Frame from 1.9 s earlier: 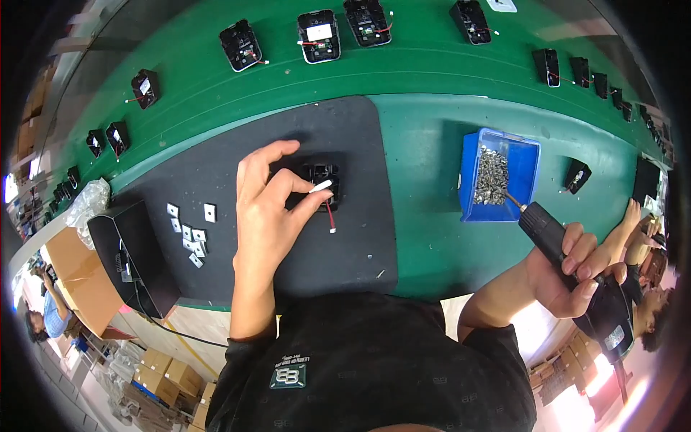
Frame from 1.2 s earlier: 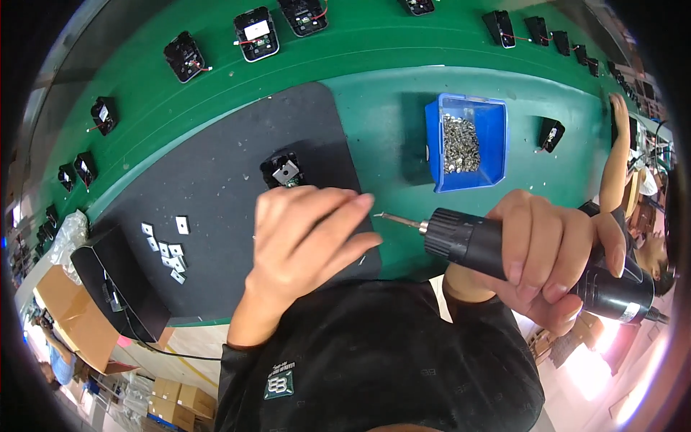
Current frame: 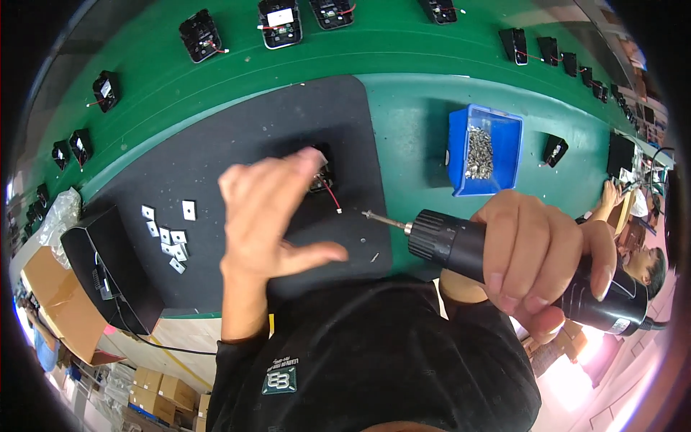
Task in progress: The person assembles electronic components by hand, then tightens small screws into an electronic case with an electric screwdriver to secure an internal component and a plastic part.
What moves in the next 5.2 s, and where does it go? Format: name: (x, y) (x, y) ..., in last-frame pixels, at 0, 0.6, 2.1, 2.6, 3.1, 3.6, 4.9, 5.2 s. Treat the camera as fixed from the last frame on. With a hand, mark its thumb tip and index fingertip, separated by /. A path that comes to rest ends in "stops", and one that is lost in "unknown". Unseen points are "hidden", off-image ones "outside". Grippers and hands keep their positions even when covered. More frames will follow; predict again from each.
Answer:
black electric screwdriver: (524, 268) (434, 196) (576, 185) (562, 165) (576, 194) (560, 168) (572, 188) (570, 176)
small square plate with hole: (317, 160) (313, 163) outside stops
black electronic case with red wire: (317, 171) (313, 172) outside stops
black electronic case with red wire: (201, 37) (201, 37) hidden (174, 63) (314, 195) (321, 181) stops
left hand: (345, 241)/(314, 164) (314, 198)/(312, 138) (259, 7)/outside (191, 69)/(172, 20) (327, 208)/(316, 130) (165, 213)/(136, 196) (321, 15)/(326, 1) outside
right hand: (539, 339)/(596, 290) (398, 243)/(466, 165) (560, 158)/(591, 154) (537, 139)/(568, 127) (578, 185)/(605, 172) (541, 146)/(572, 137) (571, 194)/(591, 182) (563, 197)/(590, 185)

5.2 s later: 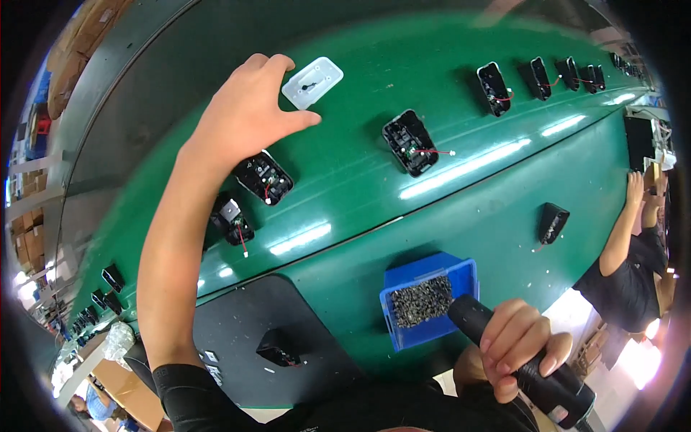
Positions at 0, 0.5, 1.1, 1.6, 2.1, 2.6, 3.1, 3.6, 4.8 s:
black electric screwdriver: (518, 354) (514, 355) (514, 355) (513, 355) (514, 356) (514, 357) (516, 358) (517, 360) (537, 381)
white plastic cover: (312, 83) (308, 79) (309, 83) (304, 96) (298, 97) (299, 94) (289, 93) (284, 96) (280, 91)
small black rubber plug: (309, 85) (304, 84) (306, 86) (301, 96) (299, 97) (301, 95) (292, 92) (290, 93) hidden
left hand: (300, 106)/(284, 69) (298, 101)/(291, 78) (293, 95)/(294, 77) (287, 105)/(295, 95) (282, 102)/(289, 97) (287, 101)/(286, 101) (278, 99)/(280, 100) (274, 100)/(274, 99) (264, 95)/(240, 76)
right hand: (493, 386)/(545, 367) (481, 386)/(536, 368) (481, 386)/(533, 368) (480, 388)/(534, 368) (479, 389)/(533, 370) (479, 386)/(533, 369) (479, 386)/(531, 370) (479, 391)/(533, 376) (517, 409)/(576, 385)

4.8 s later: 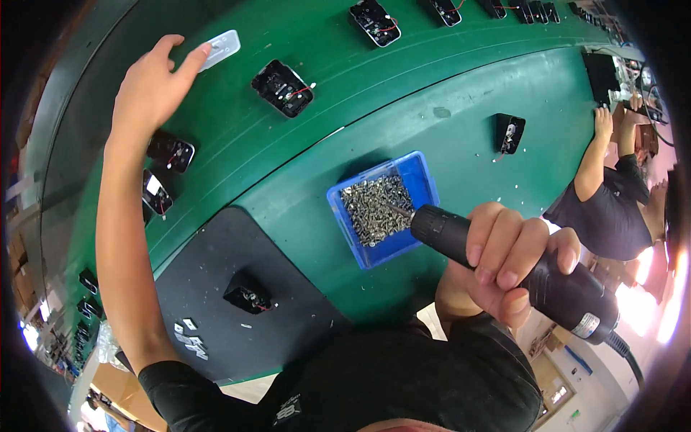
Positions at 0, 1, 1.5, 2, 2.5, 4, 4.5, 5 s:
black electric screwdriver: (516, 267) (491, 199) (491, 191) (482, 165) (410, 115) (392, 211) stops
black electronic case with red wire: (283, 89) (283, 89) (283, 89) (283, 89) (283, 89) (279, 90) (320, 168) (354, 172)
white plastic cover: (217, 50) (188, 75) stops
left hand: (199, 49)/(179, 41) (193, 333)/(178, 326) (210, 255)/(201, 247) (287, 139)/(277, 130) (278, 156)/(291, 145) (193, 224)/(195, 219) (125, 234)/(122, 228) (162, 241)/(123, 216)
right hand: (502, 307)/(568, 265) (464, 205)/(512, 167) (449, 194)/(492, 147) (444, 182)/(473, 105) (368, 141)/(392, 89) (259, 119)/(260, 61) (297, 187)/(295, 153) (334, 189)/(341, 153)

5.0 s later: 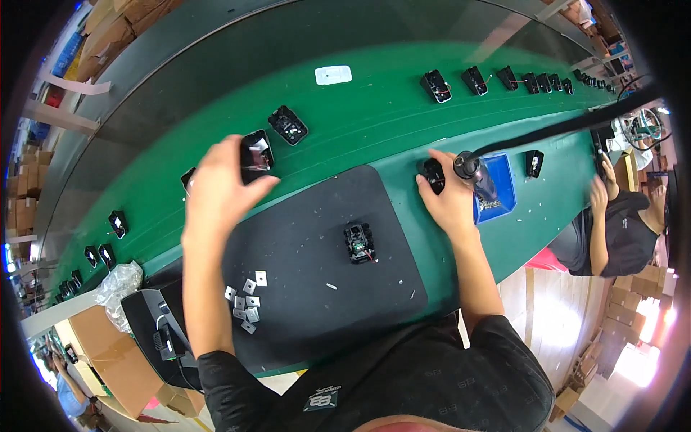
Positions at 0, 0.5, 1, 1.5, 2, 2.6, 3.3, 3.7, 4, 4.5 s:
black electronic case with red wire: (433, 176) (455, 226) stops
black electronic case with red wire: (254, 154) (415, 192) (433, 207) stops
black electronic case with red wire: (288, 124) (288, 124) (286, 131) (346, 151) (411, 178) stops
white plastic cover: (333, 75) (333, 75) (333, 75) (333, 75) (327, 82) (494, 288) (381, 283) (402, 277) (396, 259) (405, 251)
left hand: (272, 181)/(248, 142) (409, 190)/(393, 146) (298, 141)/(272, 126) (408, 197)/(393, 170) (402, 234)/(384, 205) (430, 308)/(429, 277) (352, 284)/(389, 246) (376, 282)/(412, 247) (385, 264)/(398, 236) (408, 269)/(410, 246)
right hand: (424, 180)/(435, 152) (447, 252)/(461, 217) (401, 139)/(388, 118) (422, 147)/(410, 135) (336, 91)/(322, 71) (498, 278)/(496, 263) (402, 291)/(400, 282) (410, 289)/(409, 278) (430, 268)/(433, 258) (430, 268)/(428, 258)

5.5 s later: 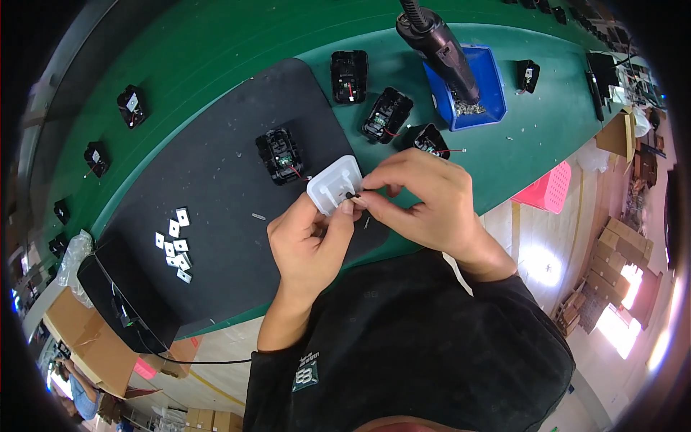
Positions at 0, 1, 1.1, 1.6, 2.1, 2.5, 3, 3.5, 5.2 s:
white plastic cover: (335, 185) (343, 196) (329, 203) (347, 250) (350, 234) (353, 236) (327, 203) (329, 201) (339, 187)
small black rubber plug: (352, 197) hidden hidden hidden hidden hidden (355, 207) (341, 197) (340, 185)
left hand: (348, 202)/(345, 184) (342, 211)/(315, 171) (323, 213)/(283, 166) (316, 230)/(315, 223) (311, 215)/(315, 197) (317, 219)/(326, 206) (332, 212)/(298, 172) (337, 216)/(300, 184) (327, 197)/(299, 179)
right hand: (368, 195)/(372, 181) (367, 207)/(371, 198) (358, 217)/(360, 210) (362, 248)/(365, 241) (356, 233)/(354, 224) (354, 231)/(354, 225) (371, 212)/(374, 206) (365, 203)/(362, 200) (356, 190)/(364, 174)

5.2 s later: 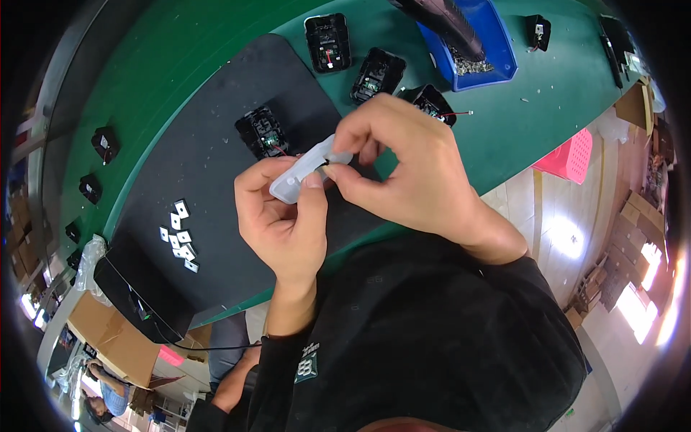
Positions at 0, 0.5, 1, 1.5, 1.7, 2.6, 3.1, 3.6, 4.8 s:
black electric screwdriver: (445, 19) (445, 19) (445, 19) (445, 19) (445, 19) (445, 19) (445, 19) (515, 3) (590, 52)
black electronic case with red wire: (263, 133) (263, 133) (263, 133) (263, 133) (263, 133) (263, 133) (263, 133) (263, 133) (305, 97)
white plastic cover: (311, 168) (312, 172) (316, 168) (315, 170) (315, 167) (287, 162) (162, 90) (137, 67) (138, 60)
small black rubber plug: (325, 163) (328, 168) (330, 164) hidden hidden hidden hidden hidden (140, 61)
left hand: (313, 177)/(281, 162) (311, 178)/(286, 159) (311, 177)/(289, 160) (299, 178)/(284, 168) (296, 173)/(278, 164) (312, 158)/(292, 148) (162, 87)/(155, 70) (200, 27)/outside (314, 140)/(293, 70)
right hand: (343, 167)/(348, 149) (344, 175)/(338, 149) (333, 177)/(337, 143) (326, 177)/(332, 149) (326, 181)/(330, 155) (338, 156)/(328, 134) (444, 44)/outside (490, 14)/outside (580, 48)/(591, 25)

